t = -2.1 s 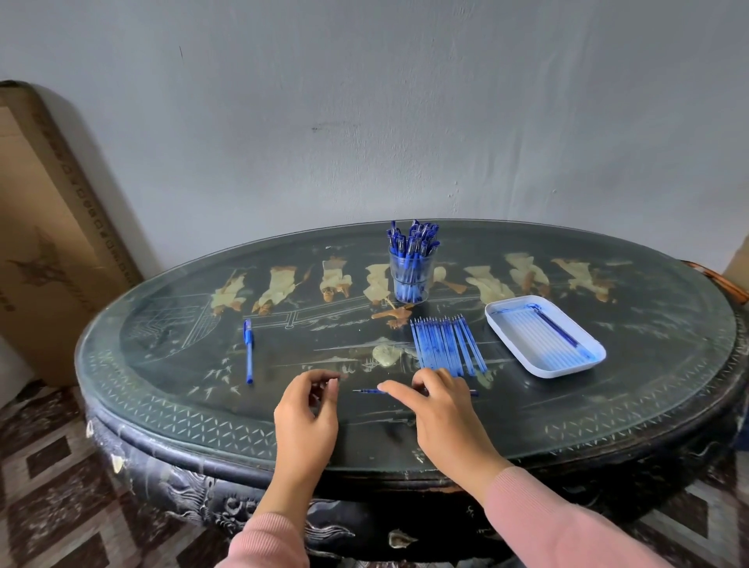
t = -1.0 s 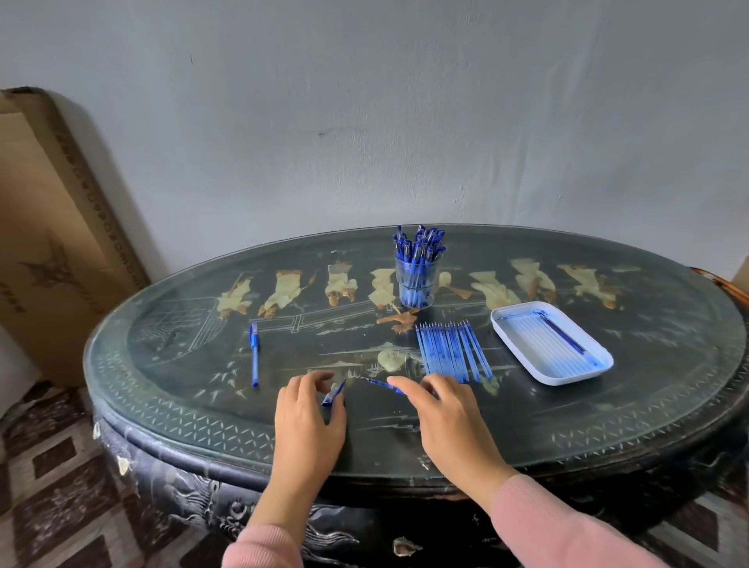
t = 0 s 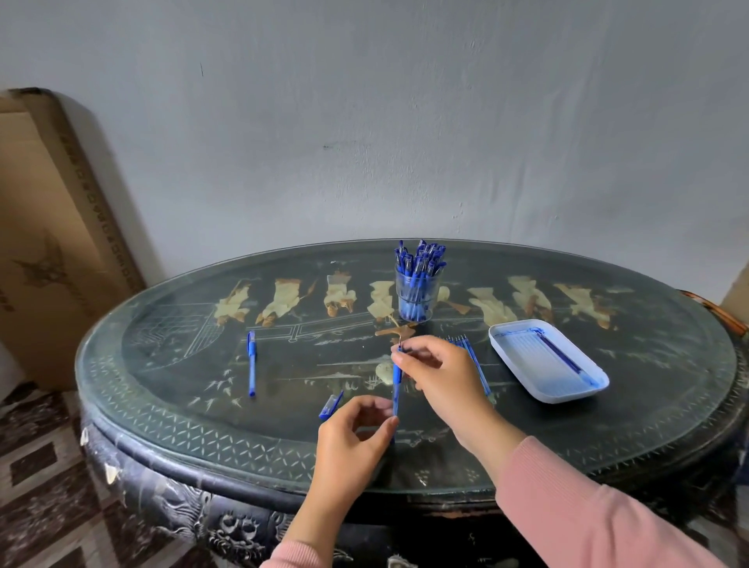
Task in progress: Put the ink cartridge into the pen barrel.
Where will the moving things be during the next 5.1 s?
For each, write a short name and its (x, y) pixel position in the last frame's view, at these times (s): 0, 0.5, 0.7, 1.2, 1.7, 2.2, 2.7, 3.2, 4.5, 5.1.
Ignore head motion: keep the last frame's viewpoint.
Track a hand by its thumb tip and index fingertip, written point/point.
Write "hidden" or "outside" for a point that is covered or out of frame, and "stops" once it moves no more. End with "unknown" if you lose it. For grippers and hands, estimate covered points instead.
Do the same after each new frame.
blue pen with clear barrel: (396, 396) (387, 391) (333, 364) (297, 355) (298, 356) (295, 356) (296, 356) (305, 358) (311, 371) (307, 372)
pale blue ink cartridge: hidden (441, 266) (427, 313) (415, 370) (419, 369) (420, 367) (420, 367) (420, 367) hidden hidden
dark blue ink cartridge: (559, 354) (559, 354) (559, 354) (559, 354) (559, 354) (556, 350) (554, 350) (548, 332) (339, 288) (307, 311)
left hand: (394, 425)/(392, 414) (385, 423)/(384, 413) (338, 392)/(333, 381) (300, 377)/(297, 367) (300, 378)/(296, 369) (298, 379)/(294, 369) (300, 380)/(296, 370) (310, 384)/(306, 374) (307, 398)/(307, 388) (305, 396)/(303, 387)
right hand: (395, 357)/(392, 354) (459, 248)/(449, 235) (433, 299)/(429, 293) (409, 358)/(420, 363) (417, 346)/(422, 355) (579, 361)/(581, 363) (578, 359)/(573, 359) (570, 349)/(569, 352) (335, 303)/(335, 295) (307, 334)/(309, 333)

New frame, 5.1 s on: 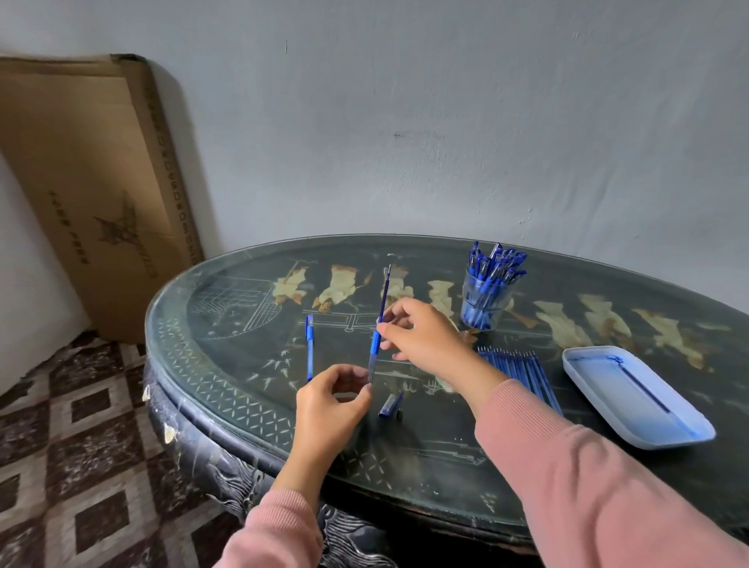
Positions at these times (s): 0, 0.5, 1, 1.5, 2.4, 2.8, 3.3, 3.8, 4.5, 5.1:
clear and blue pen cap: (391, 404) (391, 404) (391, 404) (391, 404) (391, 404) (391, 404) (391, 404) (391, 404) (400, 376) (391, 311)
small pen tip cone: (399, 415) (399, 415) (400, 412) (387, 310) (383, 315) (382, 317) (382, 317) (381, 318) (367, 319) hidden
right hand: (378, 328)/(380, 327) (394, 428)/(400, 417) (400, 408)/(402, 407) (391, 309)/(394, 306) (369, 317)/(374, 314) (377, 318)/(379, 321) (379, 319)/(375, 310) (376, 319)/(381, 325) (394, 379)/(396, 378) (392, 311)/(389, 305)

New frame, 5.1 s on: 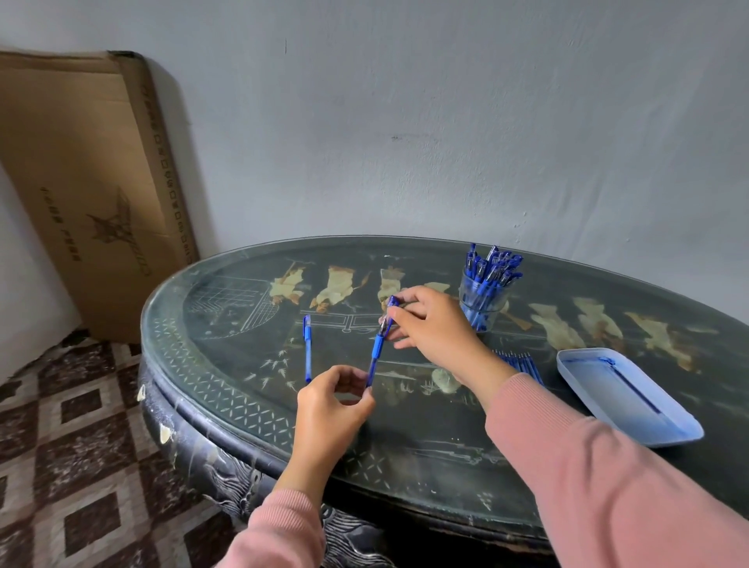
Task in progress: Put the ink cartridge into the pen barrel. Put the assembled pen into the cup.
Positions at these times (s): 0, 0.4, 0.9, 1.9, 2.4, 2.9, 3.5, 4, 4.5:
blue pen with clear barrel: (373, 367) (374, 364) (371, 361) (528, 224) (500, 259) (490, 282) hidden hidden hidden
blue pen with clear barrel: (308, 348) (308, 348) (308, 348) (308, 348) (308, 348) (308, 348) (308, 348) (318, 347) (455, 407)
clear and blue pen cap: (390, 312) (386, 320) (379, 321) (560, 197) (518, 232) hidden hidden hidden hidden
clear and blue pen cap: (308, 327) (308, 327) (308, 327) (308, 327) (308, 327) (308, 327) (308, 327) (300, 330) (420, 390)
left hand: (370, 396)/(369, 386) (370, 396)/(369, 386) (367, 395)/(367, 384) (369, 381)/(365, 372) (364, 378)/(362, 371) (361, 377)/(363, 370) (256, 354)/(258, 351) (260, 360)/(263, 357) (420, 399)/(421, 377)
right hand: (391, 312)/(388, 306) (384, 323)/(382, 324) (378, 326)/(378, 324) (541, 213)/(568, 190) (516, 239)/(522, 229) (503, 268)/(506, 261) (318, 350)/(326, 357) (335, 356)/(335, 360) (479, 432)/(476, 429)

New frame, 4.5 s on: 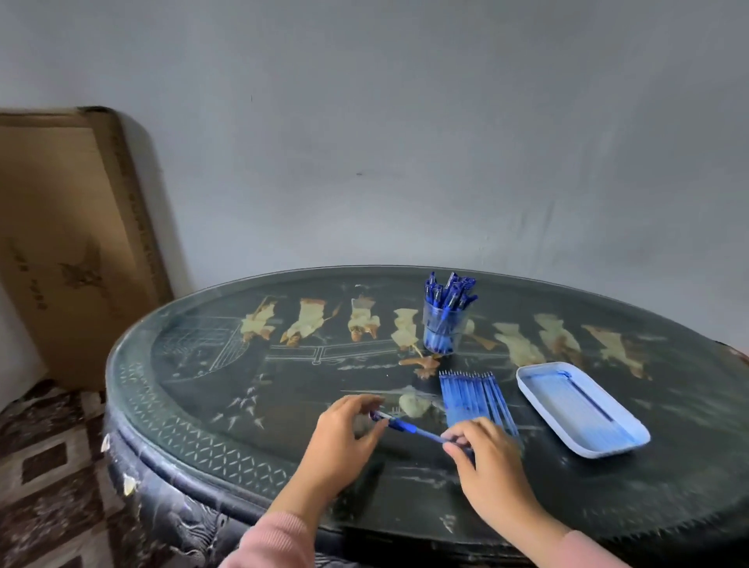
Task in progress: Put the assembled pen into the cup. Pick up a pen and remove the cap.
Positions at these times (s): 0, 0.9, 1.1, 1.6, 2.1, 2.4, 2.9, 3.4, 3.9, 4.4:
blue pen with clear barrel: (419, 431) (439, 451) (437, 452) (434, 452) (431, 449) (433, 451) (455, 443) stops
clear and blue pen cap: (384, 417) (402, 446) (404, 448) (399, 446) (397, 444) (402, 447) (381, 425) (389, 433) (393, 434) (397, 436)
left hand: (384, 426)/(384, 405) (408, 451)/(413, 445) (406, 446)/(411, 451) (391, 429)/(397, 442) (388, 426)/(392, 442) (398, 432)/(401, 455) (370, 414)/(376, 435) (394, 438)/(391, 427) (405, 438)/(401, 455) (416, 441)/(408, 422)
right hand: (444, 454)/(441, 452) (431, 457)/(434, 461) (432, 460)/(435, 462) (430, 462)/(429, 460) (427, 458)/(422, 450) (430, 459)/(425, 454) (458, 467)/(439, 442) (445, 466)/(433, 444) (444, 469)/(429, 445) (440, 466)/(429, 439)

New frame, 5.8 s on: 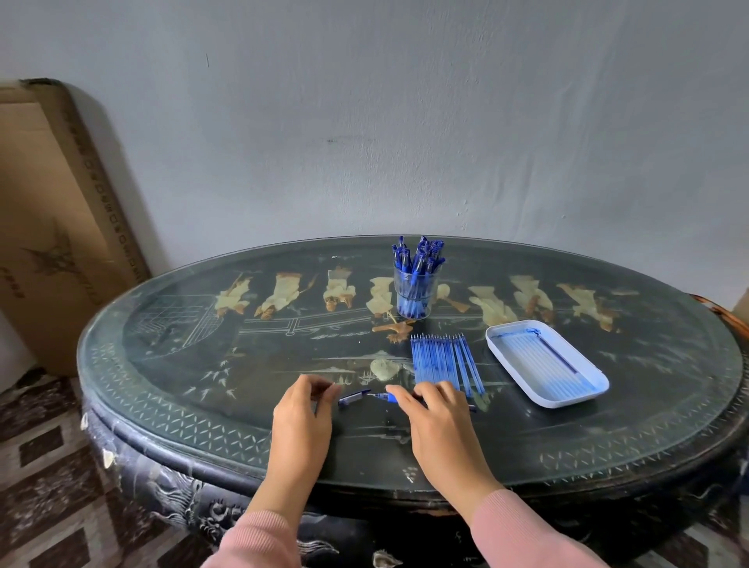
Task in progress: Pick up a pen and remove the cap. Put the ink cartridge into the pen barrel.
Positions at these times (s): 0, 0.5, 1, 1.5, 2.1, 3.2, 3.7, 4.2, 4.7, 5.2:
blue pen with clear barrel: (421, 402) (422, 401) (422, 402) (424, 378) (405, 392) (303, 341) (308, 342) (308, 343) (310, 345) (332, 346)
pale blue ink cartridge: hidden hidden hidden hidden hidden (413, 345) (412, 366) stops
dark blue ink cartridge: (557, 355) (557, 355) (557, 355) (557, 355) (557, 355) (557, 355) (557, 355) (557, 355) (552, 347) (542, 334)
left hand: (337, 392)/(332, 395) (339, 419)/(351, 404) (343, 416)/(352, 402) (363, 407)/(357, 385) (406, 424)/(404, 410) (309, 364)/(303, 354) (313, 366)/(308, 356) (314, 368)/(308, 357) (316, 371)/(310, 360) (336, 377)/(333, 361)
right hand: (420, 428)/(394, 392) (418, 427)/(396, 390) (415, 423)/(397, 390) (410, 376)/(410, 362) (407, 350)/(405, 349) (411, 338)/(416, 342) (402, 352)/(417, 354) (429, 322)/(436, 333) (575, 357)/(568, 355) (556, 343)/(552, 343)

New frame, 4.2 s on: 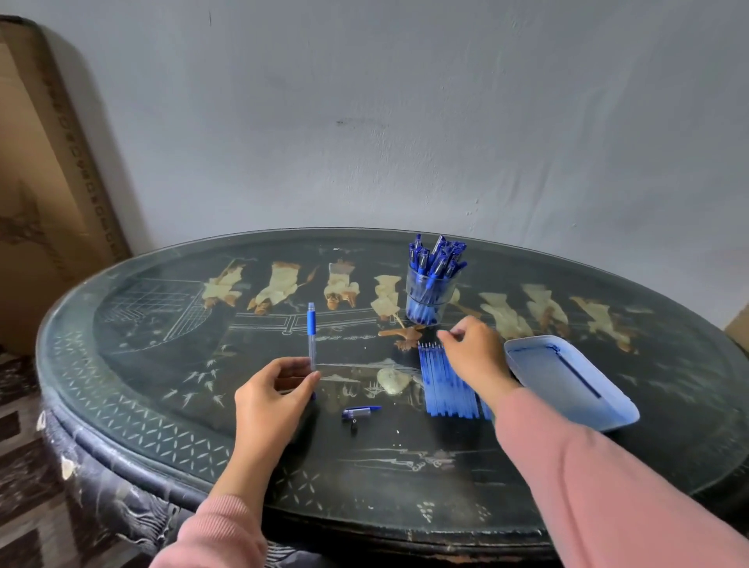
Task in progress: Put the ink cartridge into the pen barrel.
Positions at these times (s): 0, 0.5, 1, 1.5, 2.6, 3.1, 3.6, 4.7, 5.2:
blue pen with clear barrel: (312, 349) (314, 351) (342, 355) (435, 419) (430, 410) (306, 380) (291, 385) stops
small pen tip cone: (353, 426) (353, 426) (353, 426) (353, 426) (353, 426) (353, 426) hidden hidden (305, 339)
dark blue ink cartridge: (578, 375) (574, 367) (567, 354) (506, 328) (449, 352) hidden hidden hidden hidden
left hand: (318, 378)/(312, 366) (320, 381)/(314, 368) (345, 392)/(343, 374) (430, 454)/(431, 440) (424, 452)/(426, 436) (312, 414)/(309, 400) (289, 416)/(287, 402) stops
right hand: (444, 331)/(452, 344) (599, 381)/(589, 377) (582, 365)/(576, 364) (501, 334)/(494, 330) (446, 375)/(450, 379) (393, 416)/(386, 414) (349, 412)/(348, 414) (280, 340)/(305, 333) (290, 348)/(304, 349)

